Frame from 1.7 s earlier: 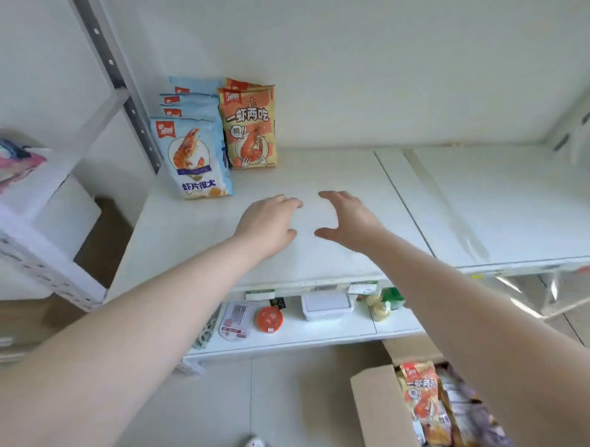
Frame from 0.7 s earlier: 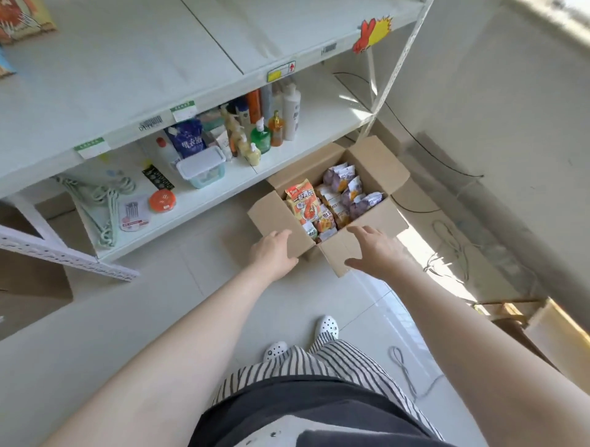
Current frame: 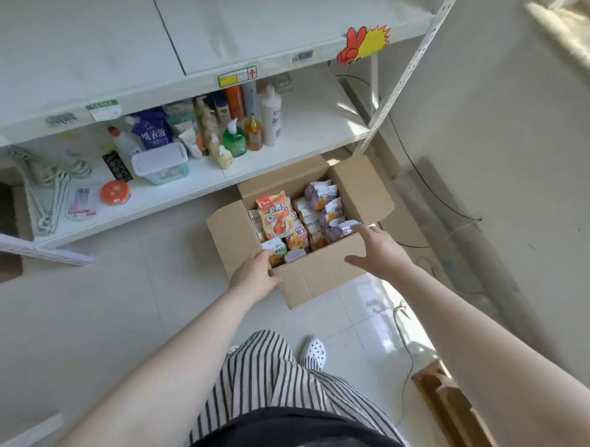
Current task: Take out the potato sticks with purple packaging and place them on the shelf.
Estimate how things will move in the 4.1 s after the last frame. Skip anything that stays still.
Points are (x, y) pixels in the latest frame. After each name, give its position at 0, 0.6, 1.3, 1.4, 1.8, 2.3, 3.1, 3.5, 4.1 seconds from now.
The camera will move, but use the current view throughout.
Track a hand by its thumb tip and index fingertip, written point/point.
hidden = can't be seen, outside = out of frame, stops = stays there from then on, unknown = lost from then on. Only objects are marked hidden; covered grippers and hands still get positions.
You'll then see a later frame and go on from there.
orange shrimp chip bag: (276, 216) (276, 216) (274, 214) (275, 214) (284, 203) (270, 167) (212, 152) (18, 171) outside
purple potato stick bag: (324, 196) (324, 196) (319, 199) (319, 200) (317, 190) (318, 151) (294, 87) (99, 72) outside
left hand: (280, 273)/(272, 250) (281, 208)/(267, 199) (279, 214)/(260, 212) (281, 211)/(265, 212) (288, 205)/(278, 202) (275, 167)/(264, 166) (219, 145)/(198, 143) (24, 151)/(4, 155) outside
right hand: (345, 258)/(352, 226) (330, 192)/(333, 179) (321, 200)/(326, 188) (322, 201)/(326, 189) (316, 184)/(327, 181) (319, 134)/(322, 147) (306, 87)/(302, 87) (99, 108)/(125, 88) outside

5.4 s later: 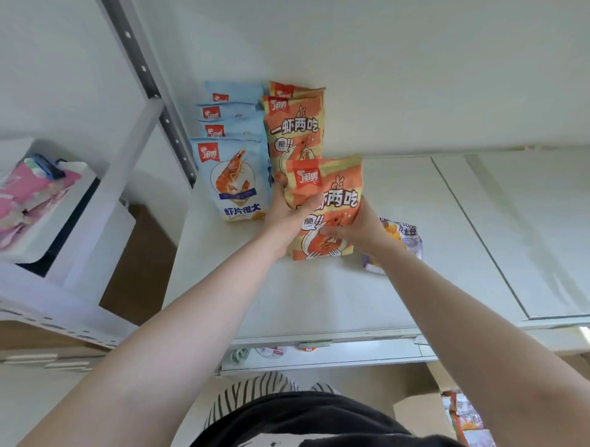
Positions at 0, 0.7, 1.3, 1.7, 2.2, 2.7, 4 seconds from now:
orange shrimp chip bag: (324, 207) (313, 180) (301, 164) stops
purple potato stick bag: (398, 243) (398, 243) (398, 243) (398, 243) (398, 243) (396, 248) (397, 220)
left hand: (322, 192)/(297, 176) (312, 153)/(307, 126) (285, 150)/(305, 106) (292, 150)/(307, 105) (347, 188)/(337, 160) (386, 246)/(380, 248) (380, 219)/(377, 217)
right hand: (317, 234)/(338, 202) (307, 202)/(329, 177) (297, 181)/(322, 157) (296, 190)/(321, 160) (376, 192)/(400, 175) (399, 246)/(403, 249) (389, 247)/(394, 220)

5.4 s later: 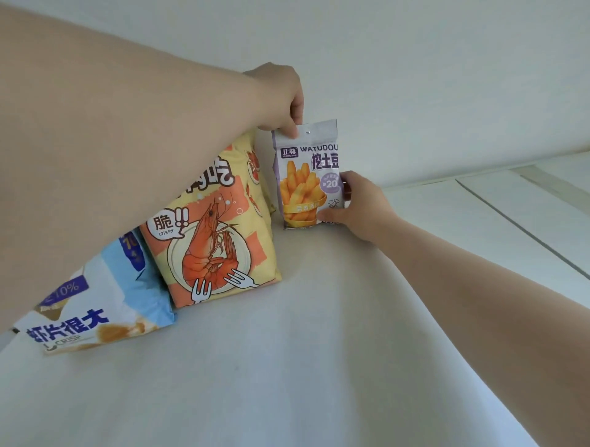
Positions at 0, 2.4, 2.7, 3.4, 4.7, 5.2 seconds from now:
right hand: (318, 216)/(329, 185) (331, 193)/(348, 167) (350, 227)/(360, 187) unknown

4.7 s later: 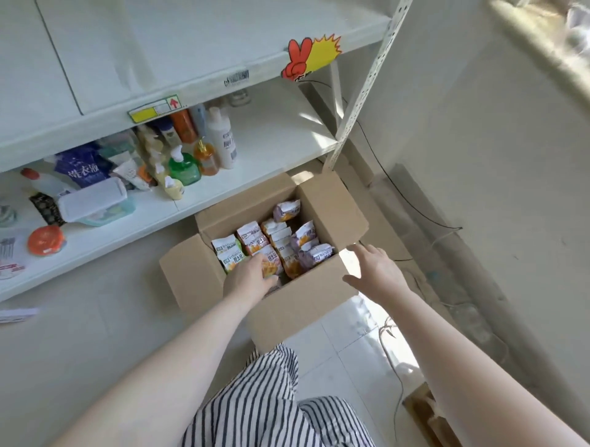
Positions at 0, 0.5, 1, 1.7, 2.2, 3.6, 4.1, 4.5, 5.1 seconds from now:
purple potato stick bag: (304, 234) (304, 234) (304, 231) (288, 229) (248, 218) (248, 319) (241, 298) (40, 331) outside
purple potato stick bag: (316, 255) (316, 255) (312, 256) (306, 247) (311, 214) (331, 279) (326, 254) (172, 261) outside
left hand: (276, 271)/(267, 256) (292, 240)/(281, 232) (301, 237)/(294, 231) (279, 229)/(280, 234) (222, 206)/(227, 206) (253, 342)/(239, 295) (266, 323)/(220, 270) (96, 384)/(24, 300) outside
right hand: (344, 274)/(350, 245) (323, 248)/(322, 234) (311, 256)/(308, 245) (301, 241)/(306, 240) (310, 199)/(318, 203) (323, 261)/(312, 272) (331, 284)/(306, 241) (152, 321)/(164, 239) outside

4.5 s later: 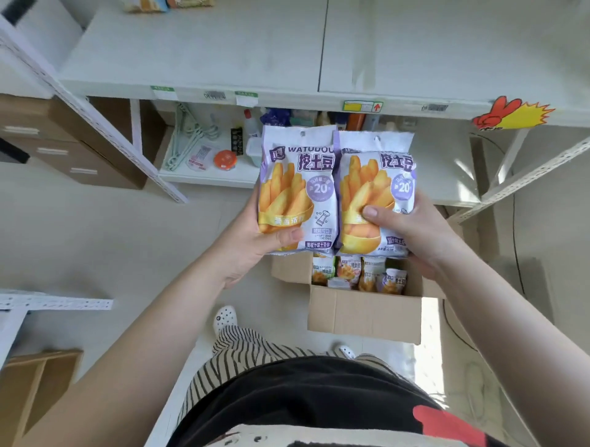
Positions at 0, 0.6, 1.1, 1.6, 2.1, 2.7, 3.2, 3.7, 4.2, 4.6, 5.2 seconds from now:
purple potato stick bag: (299, 190) (83, 89) (131, 22) outside outside outside outside outside outside outside outside
purple potato stick bag: (375, 194) (135, 96) (164, 14) outside outside outside outside outside outside outside outside
left hand: (301, 233)/(288, 174) (110, 122)/(110, 88) (150, 51)/(146, 32) (203, 1)/outside outside outside outside (224, 40)/outside (224, 16)/outside outside outside
right hand: (359, 215)/(362, 184) (159, 113)/(182, 105) (179, 49)/(205, 45) (238, 16)/(253, 5) (241, 26)/(254, 3) (219, 46)/(249, 6) (220, 37)/outside (226, 46)/(243, 10) (235, 31)/outside (233, 3)/outside outside

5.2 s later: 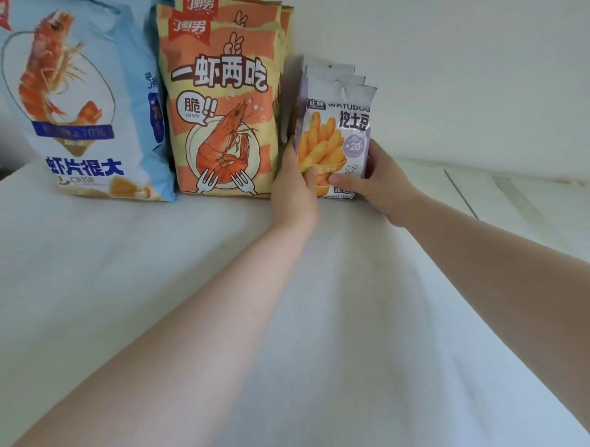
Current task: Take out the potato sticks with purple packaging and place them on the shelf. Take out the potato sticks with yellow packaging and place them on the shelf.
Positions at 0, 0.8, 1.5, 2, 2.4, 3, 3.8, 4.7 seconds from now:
left hand: (308, 164)/(293, 133) (309, 162)/(291, 137) (309, 190)/(287, 165) outside/(228, 418) unknown
right hand: (328, 183)/(339, 148) (327, 176)/(340, 146) (350, 188)/(371, 169) outside unknown

